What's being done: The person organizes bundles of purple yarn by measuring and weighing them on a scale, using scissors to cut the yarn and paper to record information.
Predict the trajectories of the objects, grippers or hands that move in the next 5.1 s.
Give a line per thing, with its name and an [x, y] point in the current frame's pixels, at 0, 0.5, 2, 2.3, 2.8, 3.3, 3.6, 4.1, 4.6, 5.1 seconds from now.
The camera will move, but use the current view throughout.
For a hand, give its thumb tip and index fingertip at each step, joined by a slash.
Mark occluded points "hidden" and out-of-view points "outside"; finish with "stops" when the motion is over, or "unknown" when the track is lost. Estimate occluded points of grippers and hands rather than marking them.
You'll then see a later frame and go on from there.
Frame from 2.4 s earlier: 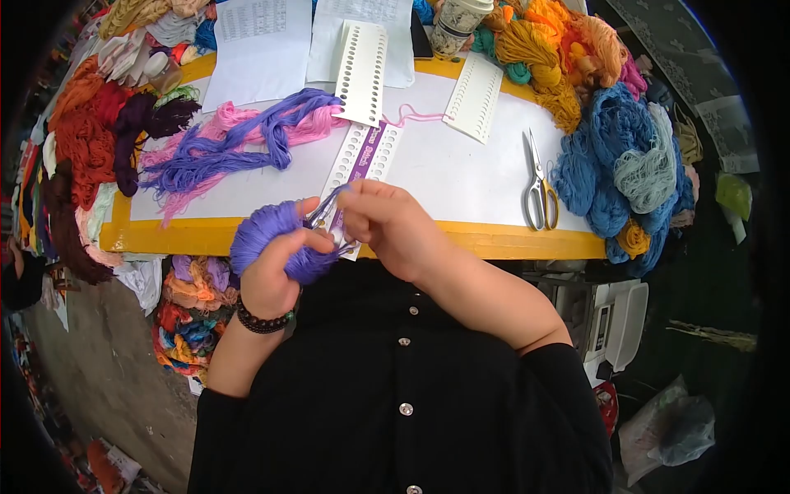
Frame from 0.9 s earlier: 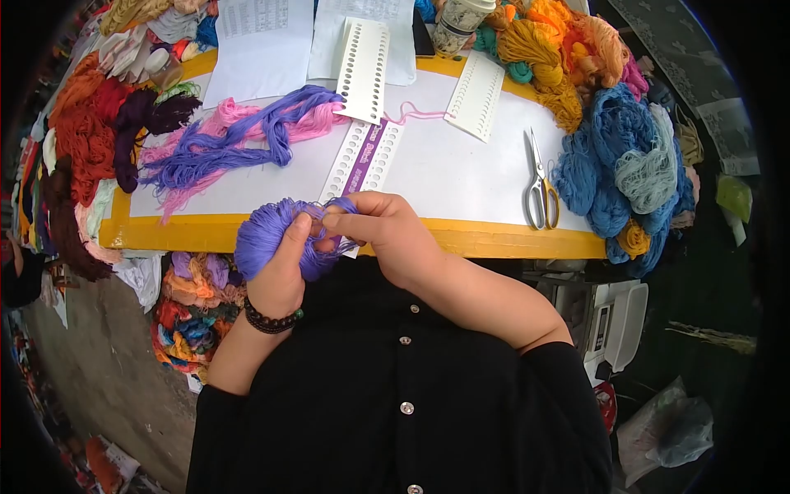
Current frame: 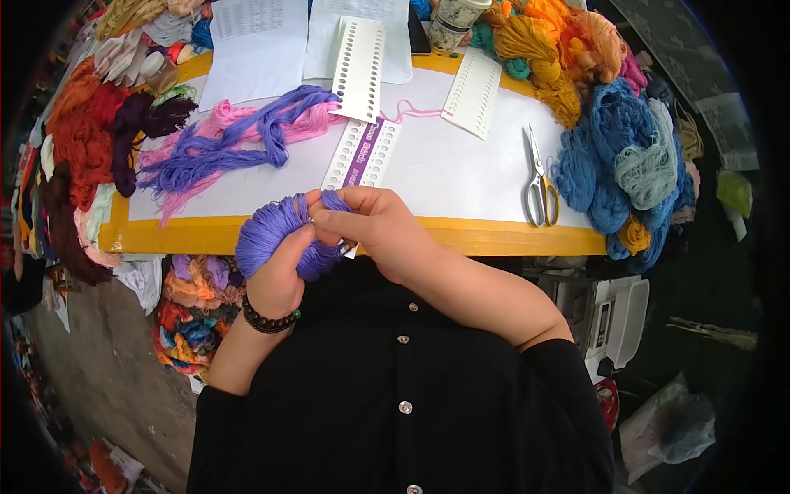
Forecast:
large purple yarn skein: [272, 230] [271, 236] [277, 236] [272, 238] [273, 241] [270, 245] [252, 250] [202, 284] [176, 301] [307, 234]
small bunch of purple yarn strands: hidden hidden hidden hidden hidden hidden hidden [505, 160] [522, 183] [433, 185]
left hand: [309, 229]/[316, 196] [308, 225]/[321, 206] [322, 236]/[323, 199] [311, 235]/[323, 204] [316, 240]/[326, 204] [310, 237]/[320, 210] [278, 228]/[293, 225] [121, 286]/[116, 277] [129, 285]/[132, 273] [342, 225]/[360, 247]
right hand: [321, 215]/[311, 217] [319, 225]/[313, 227] [318, 226]/[317, 233] [324, 229]/[312, 225] [323, 231]/[314, 233] [318, 233]/[317, 244] [323, 218]/[310, 219] [619, 132]/[612, 132] [602, 123]/[599, 110] [378, 247]/[369, 234]

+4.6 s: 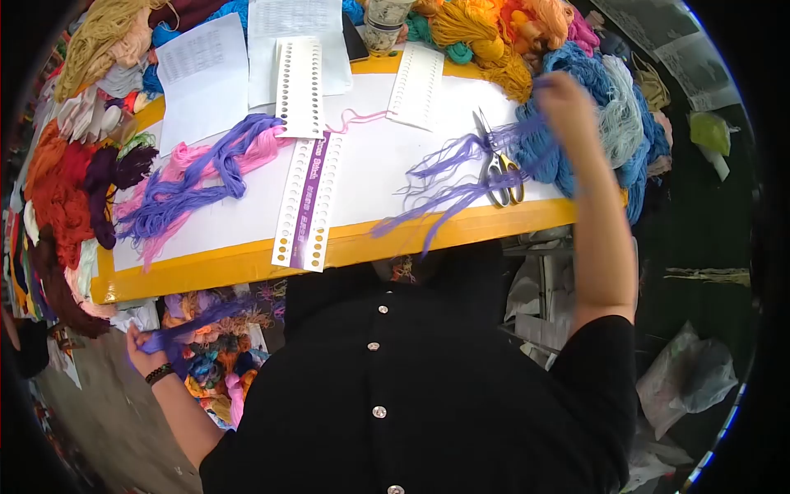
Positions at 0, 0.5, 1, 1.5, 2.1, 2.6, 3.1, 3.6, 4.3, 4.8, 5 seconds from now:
large purple yarn skein: [173, 340] [264, 258] [233, 255] [262, 201] [265, 189] [245, 201] [248, 194] [262, 195] [165, 234] [241, 202] [244, 202]
white thread card with purple stripe: [309, 200] [309, 200] [309, 200] [330, 200] [334, 225] [330, 229] [329, 229] [330, 227] [328, 228] [326, 226] [320, 221]
small bunch of purple yarn strands: [475, 167] [380, 188] [366, 201] [386, 200] [390, 203] [395, 201] [396, 197] [382, 193] [228, 193] [189, 205] [188, 205]
left hand: [126, 332]/[128, 320] [293, 245]/[315, 262] [264, 238]/[275, 234] [284, 149]/[297, 149] [299, 162]/[301, 160] [266, 180]/[259, 171] [280, 169]/[272, 165] [299, 179]/[297, 144] [178, 201]/[165, 183] [292, 190]/[280, 154] [301, 196]/[277, 151]
right hand: [546, 89]/[542, 77] [326, 259]/[316, 249] [358, 144]/[359, 152] [316, 139]/[315, 147] [307, 156]/[309, 171] [303, 177]/[311, 167] [305, 180]/[314, 165] [304, 174]/[302, 177] [298, 169]/[297, 174] [306, 181]/[297, 174] [304, 163]/[300, 159]

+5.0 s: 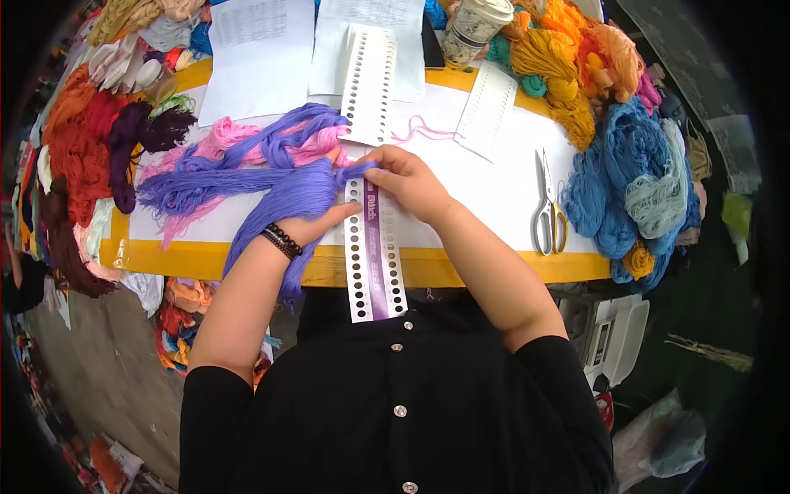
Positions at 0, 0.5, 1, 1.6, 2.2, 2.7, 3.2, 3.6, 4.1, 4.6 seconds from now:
large purple yarn skein: [291, 203] [293, 203] [288, 204] [188, 252] [277, 295] [287, 275] [461, 283] [540, 302] [665, 390] [608, 370]
small bunch of purple yarn strands: [222, 184] [221, 183] [208, 182] [205, 176] [205, 176] [205, 176] [205, 176] [205, 176] hidden hidden
left hand: [357, 210]/[337, 153] [352, 207]/[339, 151] [333, 186]/[325, 184] [192, 200]/[196, 178] [303, 311]/[343, 294] [333, 273]/[351, 244] [502, 282]/[521, 264] [559, 303]/[565, 295] [674, 368]/[667, 350] [613, 370]/[614, 367]
right hand: [367, 175]/[362, 169] [346, 191]/[342, 178] [363, 188]/[352, 168] [385, 125]/[399, 131] [337, 234]/[310, 288] [381, 242]/[363, 237] [497, 305]/[489, 297] [567, 325]/[558, 314] [660, 406]/[659, 398] [609, 383]/[606, 373]

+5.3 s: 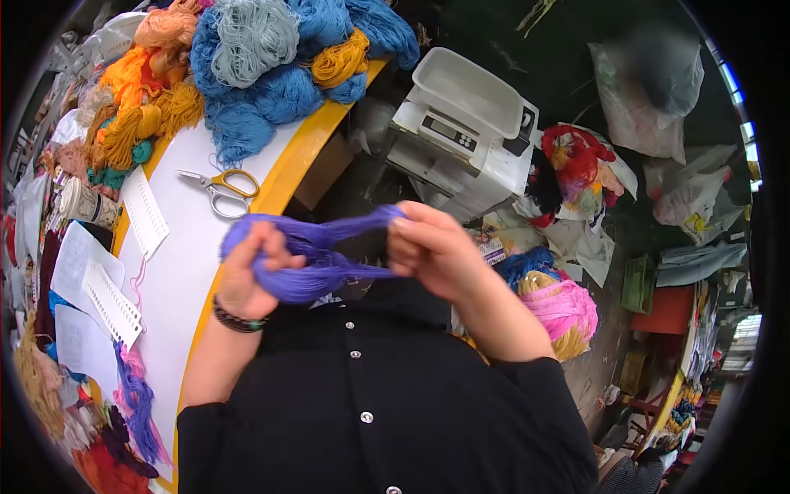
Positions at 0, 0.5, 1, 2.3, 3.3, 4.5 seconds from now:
large purple yarn skein: [274, 257] [229, 277] [208, 290] hidden [329, 219] [314, 231]
small bunch of purple yarn strands: [364, 228] [549, 214] [615, 284] hidden [468, 104] [468, 104]
left hand: [255, 229]/[262, 234] [155, 245]/[158, 242] [124, 255]/[121, 243] unknown
right hand: [407, 218]/[403, 224] [667, 200]/[664, 200] [709, 261]/[709, 261] unknown

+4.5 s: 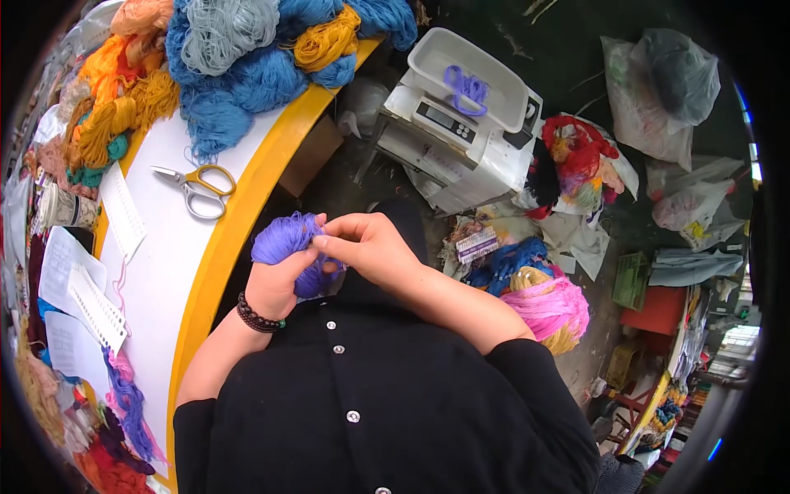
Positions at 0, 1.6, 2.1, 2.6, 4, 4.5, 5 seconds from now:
large purple yarn skein: [289, 245] [320, 259] [301, 264] [282, 269] [293, 270] [292, 264] [281, 208]
small bunch of purple yarn strands: hidden [579, 93] [536, 55] [515, 40] [473, 87] stops
small white label: hidden hidden hidden hidden hidden [510, 125] [302, 164]
left hand: [314, 249]/[323, 221] [270, 262]/[265, 268] unknown

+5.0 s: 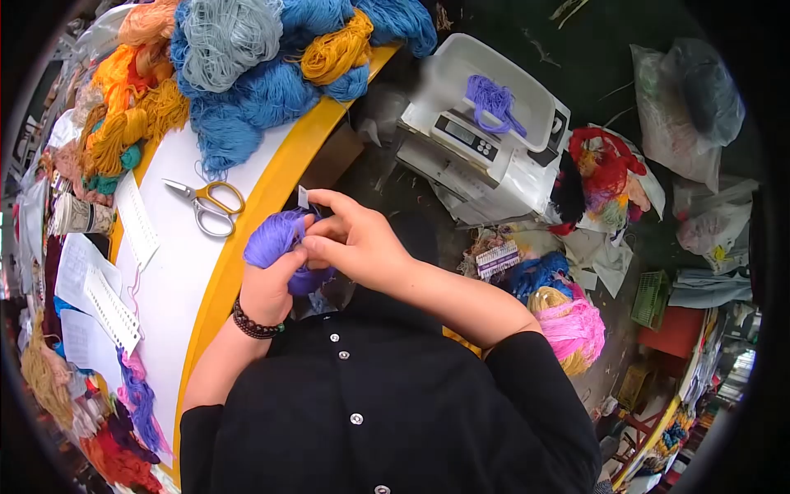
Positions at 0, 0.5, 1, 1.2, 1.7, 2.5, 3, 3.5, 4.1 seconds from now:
large purple yarn skein: [281, 242] [281, 261] [294, 280] [308, 274] [302, 285] [294, 297] [295, 297] [296, 297] [291, 302]
thin bunch of purple yarn strands: hidden hidden [333, 253] [437, 163] [473, 114] [491, 90] [490, 91] stops
small white label: [302, 196] [301, 213] [324, 174] outside [491, 52] [496, 87] [512, 97] [493, 95] [510, 72]
left hand: [302, 250]/[306, 219] [300, 260]/[311, 241] [266, 253]/[271, 252] [274, 261]/[273, 266] unknown
right hand: [311, 244]/[309, 199] [312, 255]/[313, 212] [353, 222]/[341, 170] [553, 79]/outside unknown

